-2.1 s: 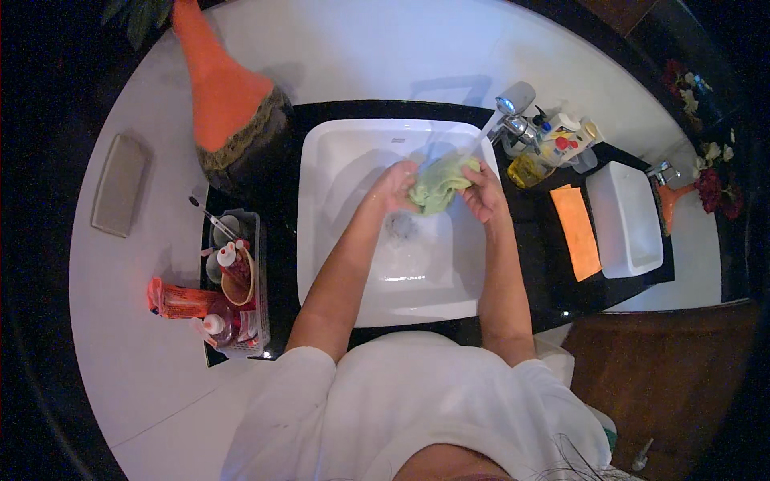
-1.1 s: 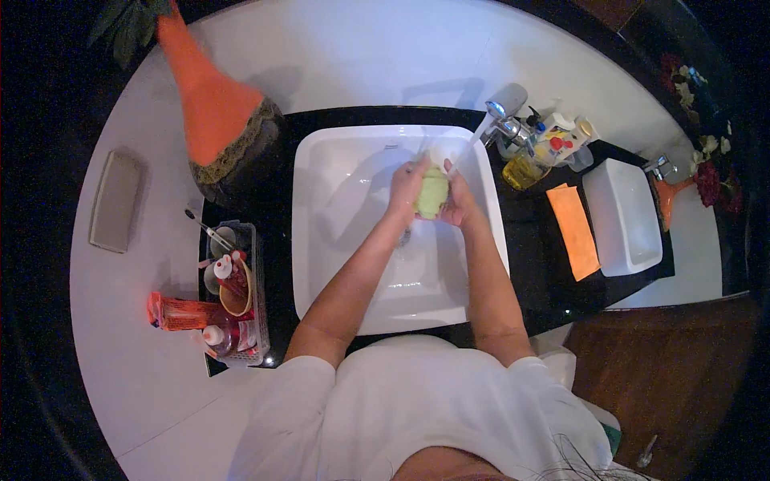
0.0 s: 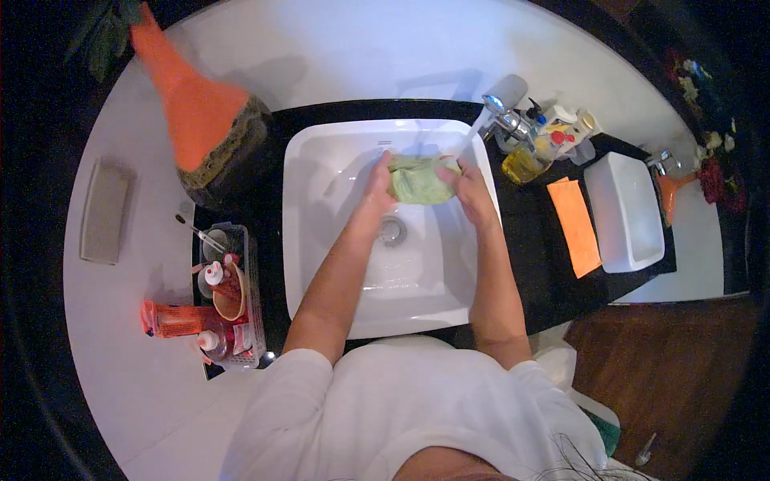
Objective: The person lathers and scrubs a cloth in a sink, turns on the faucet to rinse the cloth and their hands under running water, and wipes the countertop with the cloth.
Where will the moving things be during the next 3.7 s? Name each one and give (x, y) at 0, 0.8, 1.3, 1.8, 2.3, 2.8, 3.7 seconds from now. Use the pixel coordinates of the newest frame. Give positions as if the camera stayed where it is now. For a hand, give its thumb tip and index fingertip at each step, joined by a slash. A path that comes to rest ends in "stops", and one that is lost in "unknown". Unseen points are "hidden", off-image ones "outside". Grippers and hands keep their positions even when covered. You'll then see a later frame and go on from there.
light green cloth: (422, 179) (435, 191) (436, 183) (432, 185) (454, 176) (449, 163) (419, 176)
left hand: (392, 153)/(408, 158) (406, 160)/(391, 160) (423, 170)/(413, 175) (428, 168)/(421, 175) (443, 163)/(450, 150) (413, 134)/(444, 134) (410, 144)/(439, 152)
right hand: (445, 169)/(446, 162) (441, 187)/(448, 174) (443, 191)/(443, 180) (444, 188)/(451, 174) (466, 154)/(465, 141) (480, 165)/(482, 152) (416, 195)/(419, 174)

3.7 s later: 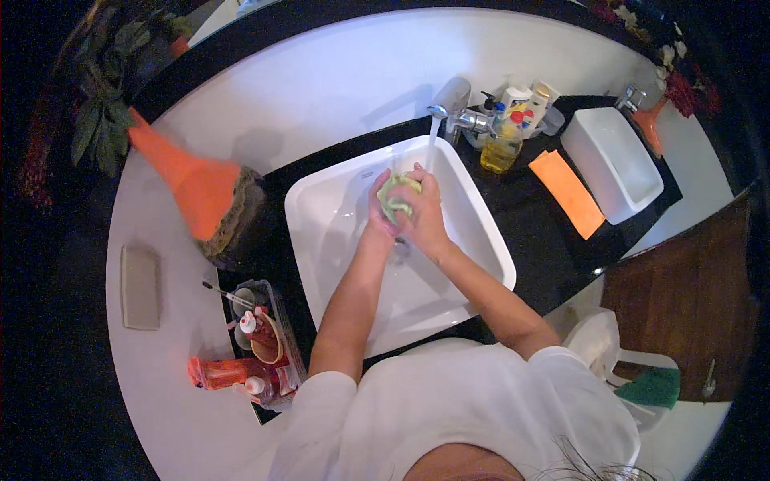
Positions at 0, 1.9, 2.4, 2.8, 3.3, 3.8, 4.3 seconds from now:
light green cloth: (396, 196) (387, 195) (420, 194) (408, 197) (414, 192) (397, 193) (417, 188)
left hand: (380, 171)/(407, 169) (354, 183)/(358, 179) (394, 179)/(414, 177) (399, 171)/(413, 169) (384, 187)/(401, 187) (372, 163)/(395, 160) (400, 161)/(419, 160)
right hand: (398, 213)/(394, 195) (415, 183)/(410, 169) (382, 200)/(384, 204) (412, 167)/(413, 177) (424, 153)/(420, 159) (420, 160)/(413, 158) (433, 151)/(414, 161)

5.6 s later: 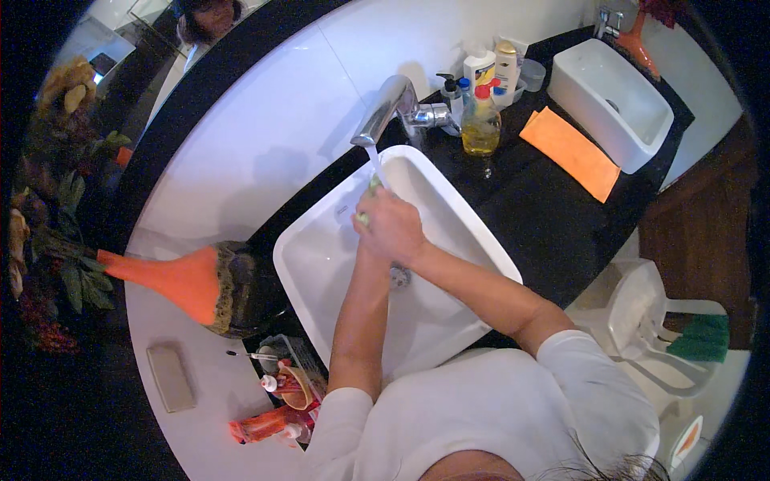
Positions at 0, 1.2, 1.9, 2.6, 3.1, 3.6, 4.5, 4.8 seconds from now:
light green cloth: (371, 204) (367, 218) (387, 215) (391, 222) (390, 193) (419, 206) (399, 271) (410, 278)
left hand: (376, 190)/(390, 177) (373, 181)/(391, 169) (382, 190)/(401, 179) (364, 202)/(387, 198) (358, 217)/(384, 188) (383, 201)/(397, 182) (420, 228)/(396, 249) (440, 246)/(420, 254)
right hand: (365, 216)/(372, 207) (371, 204)/(377, 196) (383, 195)/(393, 197) (384, 186)/(379, 193) (412, 153)/(401, 155) (427, 177)/(401, 181) (381, 318)/(381, 313) (355, 300)/(353, 296)

